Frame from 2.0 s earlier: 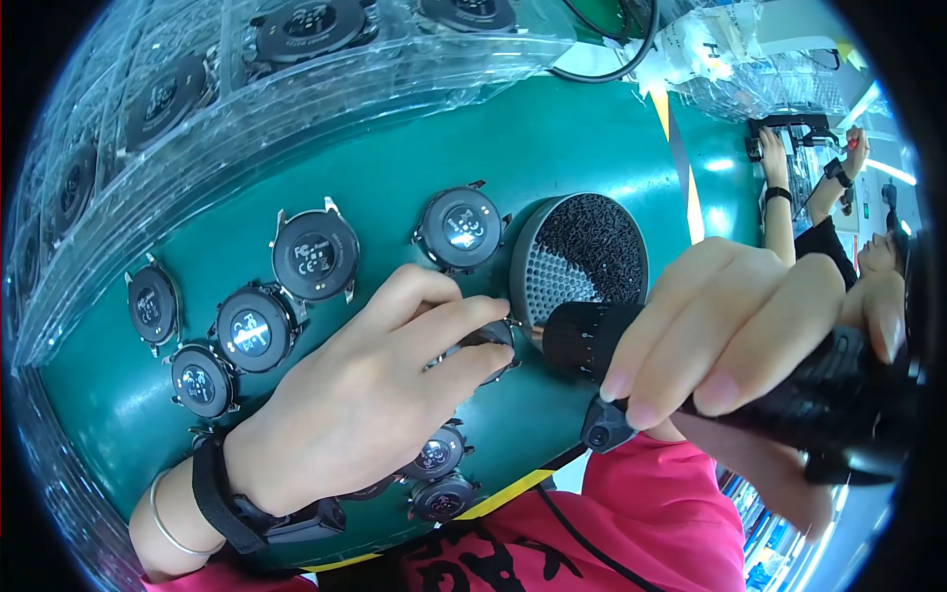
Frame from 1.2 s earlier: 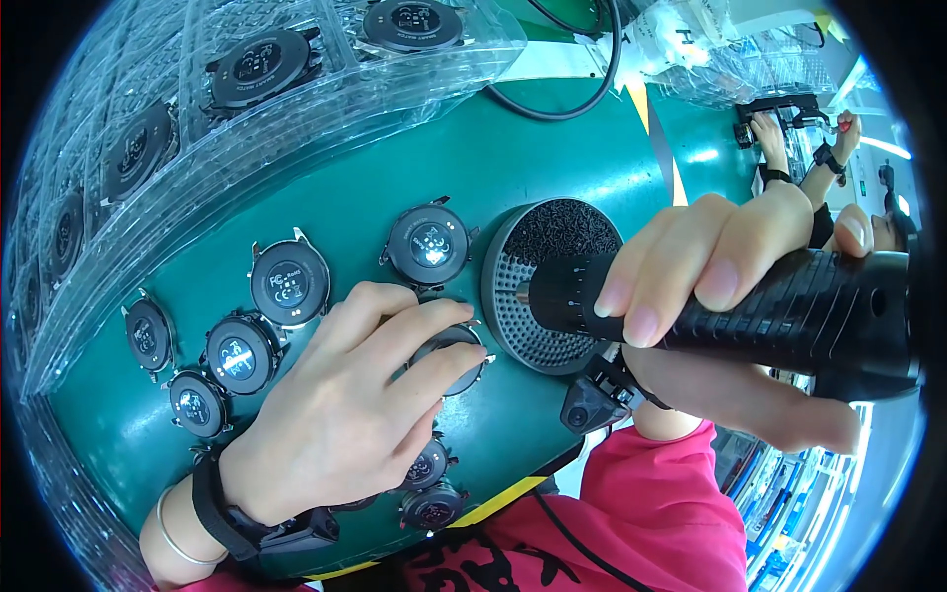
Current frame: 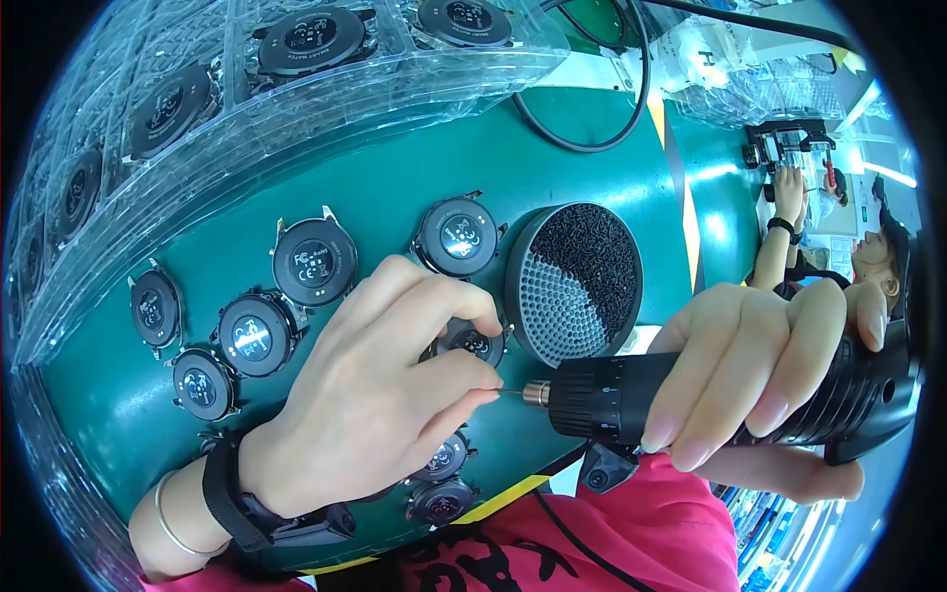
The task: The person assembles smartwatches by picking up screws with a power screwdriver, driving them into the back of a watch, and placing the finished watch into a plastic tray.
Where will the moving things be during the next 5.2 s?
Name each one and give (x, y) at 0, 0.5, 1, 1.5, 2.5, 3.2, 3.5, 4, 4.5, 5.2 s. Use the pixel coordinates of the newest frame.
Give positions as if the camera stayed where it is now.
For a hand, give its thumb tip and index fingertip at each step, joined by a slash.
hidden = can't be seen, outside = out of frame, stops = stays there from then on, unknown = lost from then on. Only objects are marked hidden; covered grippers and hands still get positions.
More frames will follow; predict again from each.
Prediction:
black power screwdriver: (725, 397) (712, 401) (716, 390) (712, 396) (748, 349) (780, 282) (785, 274) (770, 307) (738, 361) (726, 379)
round black smartwatch: (468, 342) (468, 344) (462, 341) (463, 342) (459, 341) (339, 420) (339, 420) hidden hidden hidden
round smartwatch with silver lugs: (314, 260) (314, 260) (314, 260) (314, 260) (314, 260) (305, 281) (302, 288) (451, 359) (469, 359) hidden
left hand: (469, 400)/(482, 388) (474, 404)/(492, 361) (454, 395)/(478, 348) (460, 396)/(483, 348) (446, 393)/(478, 345) (381, 297)/(445, 184) (309, 345)/(328, 250) (425, 402)/(471, 347) (451, 407)/(490, 371) unknown
right hand: (828, 524)/(872, 309) (783, 523)/(782, 259) (631, 341)/(604, 253) (563, 306)/(559, 302) (831, 511)/(863, 164) (824, 431)/(846, 158) (820, 472)/(837, 148) (804, 476)/(852, 184) (843, 458)/(858, 296) (764, 549)/(881, 294)

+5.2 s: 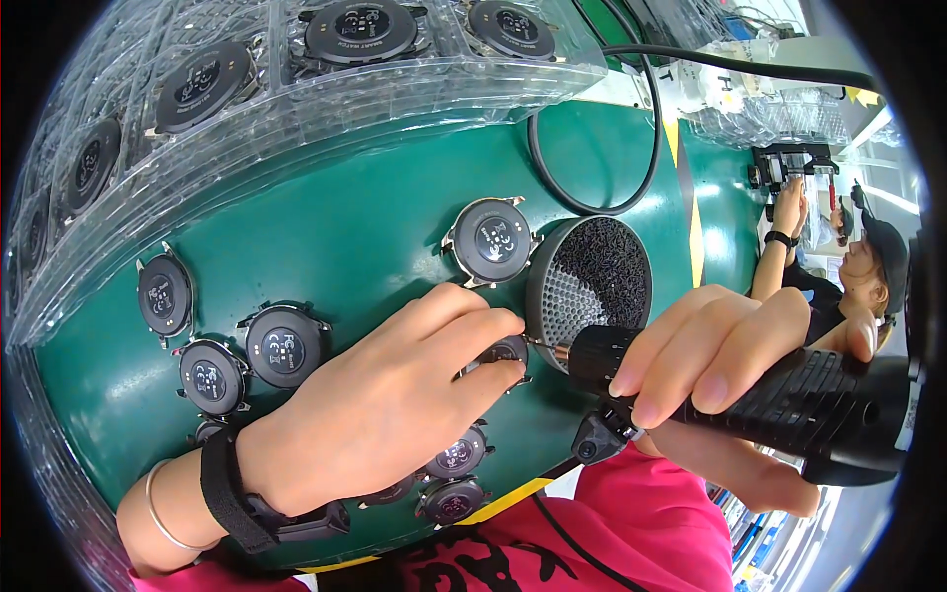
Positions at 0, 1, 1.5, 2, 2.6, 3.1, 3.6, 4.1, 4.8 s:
black power screwdriver: (740, 388) (753, 307) (754, 339) (730, 378) (728, 364) (738, 380) (735, 374) (727, 369) (721, 408)
right hand: (769, 544)/(878, 317) (834, 448)/(853, 209) (835, 484)/(883, 266) (759, 558)/(861, 326) (770, 540)/(856, 316) (831, 491)/(861, 294) (833, 479)/(854, 282) (779, 551)/(859, 293) (800, 522)/(851, 286)

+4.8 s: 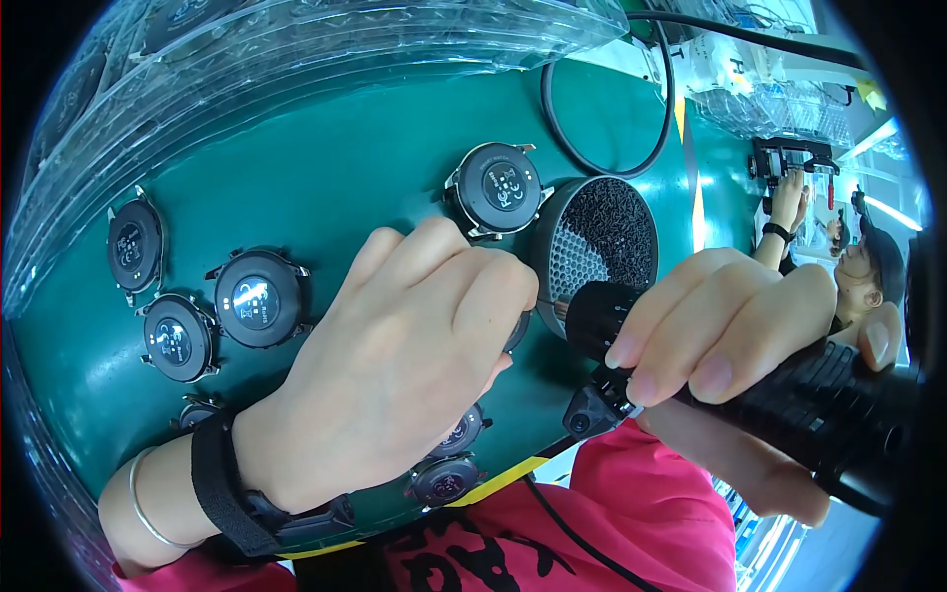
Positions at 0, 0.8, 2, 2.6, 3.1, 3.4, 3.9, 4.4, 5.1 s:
black power screwdriver: (747, 377) (758, 290) (743, 370) (735, 393) (738, 348) (736, 352) (738, 372) (733, 349) (764, 352)
left hand: (472, 368)/(520, 302) (456, 375)/(523, 329) (473, 383)/(488, 364) (464, 373)/(479, 368) (458, 377)/(505, 315) (461, 379)/(504, 317) (473, 382)/(498, 349) (459, 380)/(498, 296) (466, 390)/(497, 307)
right hand: (822, 501)/(876, 249) (832, 494)/(875, 210) (838, 494)/(866, 282) (805, 552)/(892, 336) (780, 563)/(890, 296) (796, 547)/(881, 292) (823, 525)/(863, 284) (817, 504)/(859, 250) (815, 541)/(904, 289)

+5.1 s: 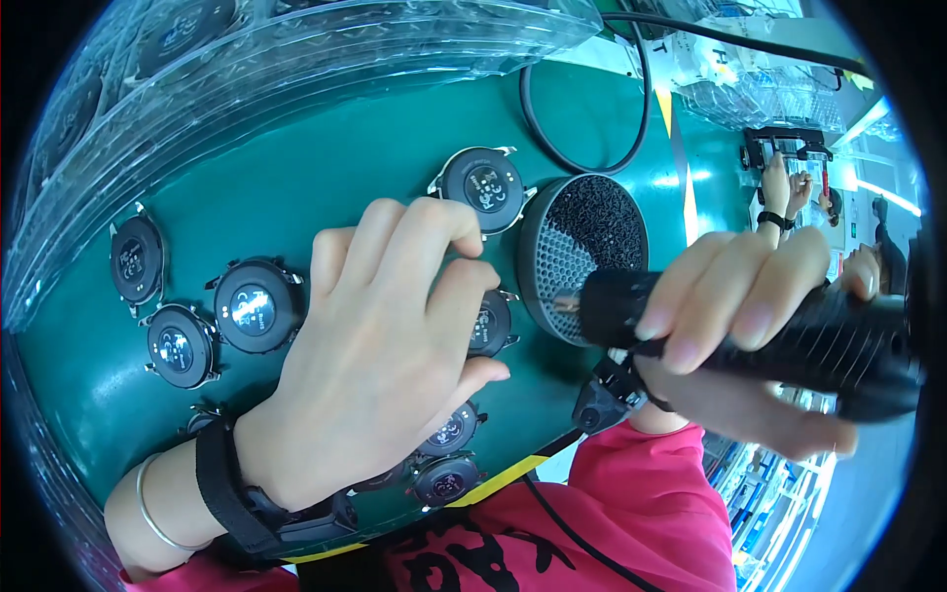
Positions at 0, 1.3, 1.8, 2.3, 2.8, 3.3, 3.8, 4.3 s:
black power screwdriver: (747, 326) (740, 337) (727, 342) (710, 355) (712, 325) (706, 334) (700, 356) (697, 357)
left hand: (467, 380)/(493, 297) (450, 375)/(492, 312) (448, 376)/(493, 312) (455, 365)/(498, 308) (456, 353)/(496, 306) stops
right hand: (816, 515)/(883, 253) (822, 475)/(814, 232) (819, 436)/(763, 277) (804, 470)/(757, 402) (776, 449)/(747, 313) (783, 484)/(801, 286) (751, 449)/(707, 342) (694, 402)/(656, 387)

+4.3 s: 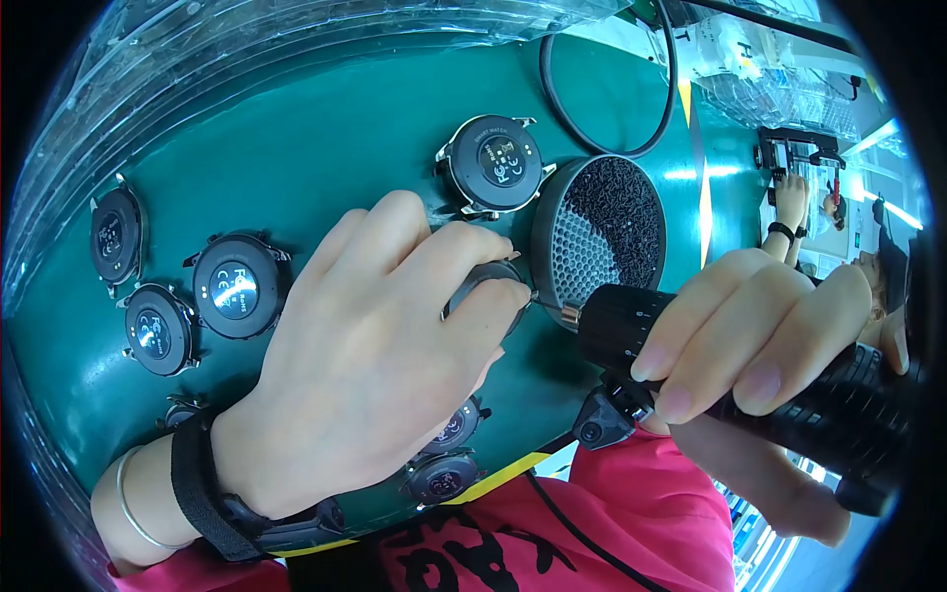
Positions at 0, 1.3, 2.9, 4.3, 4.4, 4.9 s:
black power screwdriver: (747, 377) (737, 394) (822, 257) (763, 387) (757, 393) (786, 376)
round black smartwatch: (450, 420) (450, 420) (446, 354) (482, 316) stops
left hand: (455, 353)/(509, 298) (451, 349)/(502, 299) (423, 422)/(466, 357) (444, 373)/(495, 340) (444, 373)/(495, 340) (452, 372)/(503, 339)
right hand: (745, 433)/(695, 409) outside/(901, 366) (847, 433)/(883, 181) outside/(873, 418) outside/(868, 420) outside/(741, 343)

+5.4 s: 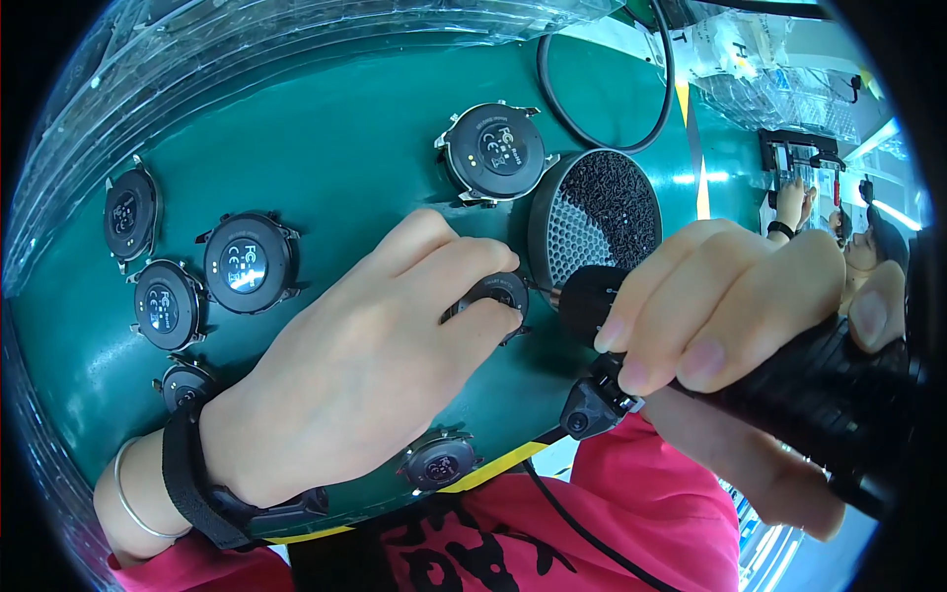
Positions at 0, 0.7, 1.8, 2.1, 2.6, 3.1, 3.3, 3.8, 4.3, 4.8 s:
black power screwdriver: (732, 358) (734, 355) (765, 256) (765, 308) (741, 332) (719, 365) (721, 369) (723, 347) (749, 293) (766, 248)
round black smartwatch: (487, 305) (483, 308) (475, 293) (476, 295) (475, 297) (474, 306) (468, 310) (481, 303) stops
left hand: (449, 357)/(504, 325) (448, 361)/(498, 330) (439, 365)/(503, 297) (436, 362)/(497, 305) (437, 362)/(489, 313) (440, 366)/(485, 323) (440, 370)/(482, 329) (456, 364)/(491, 324) (459, 374)/(499, 322) (437, 364)/(511, 311)
right hand: (752, 450)/(617, 327) (781, 373)/(655, 349) (859, 461)/(882, 170) (838, 519)/(902, 240) (797, 556)/(890, 284) outside/(887, 274) outside/(897, 344) outside/(874, 308) unknown

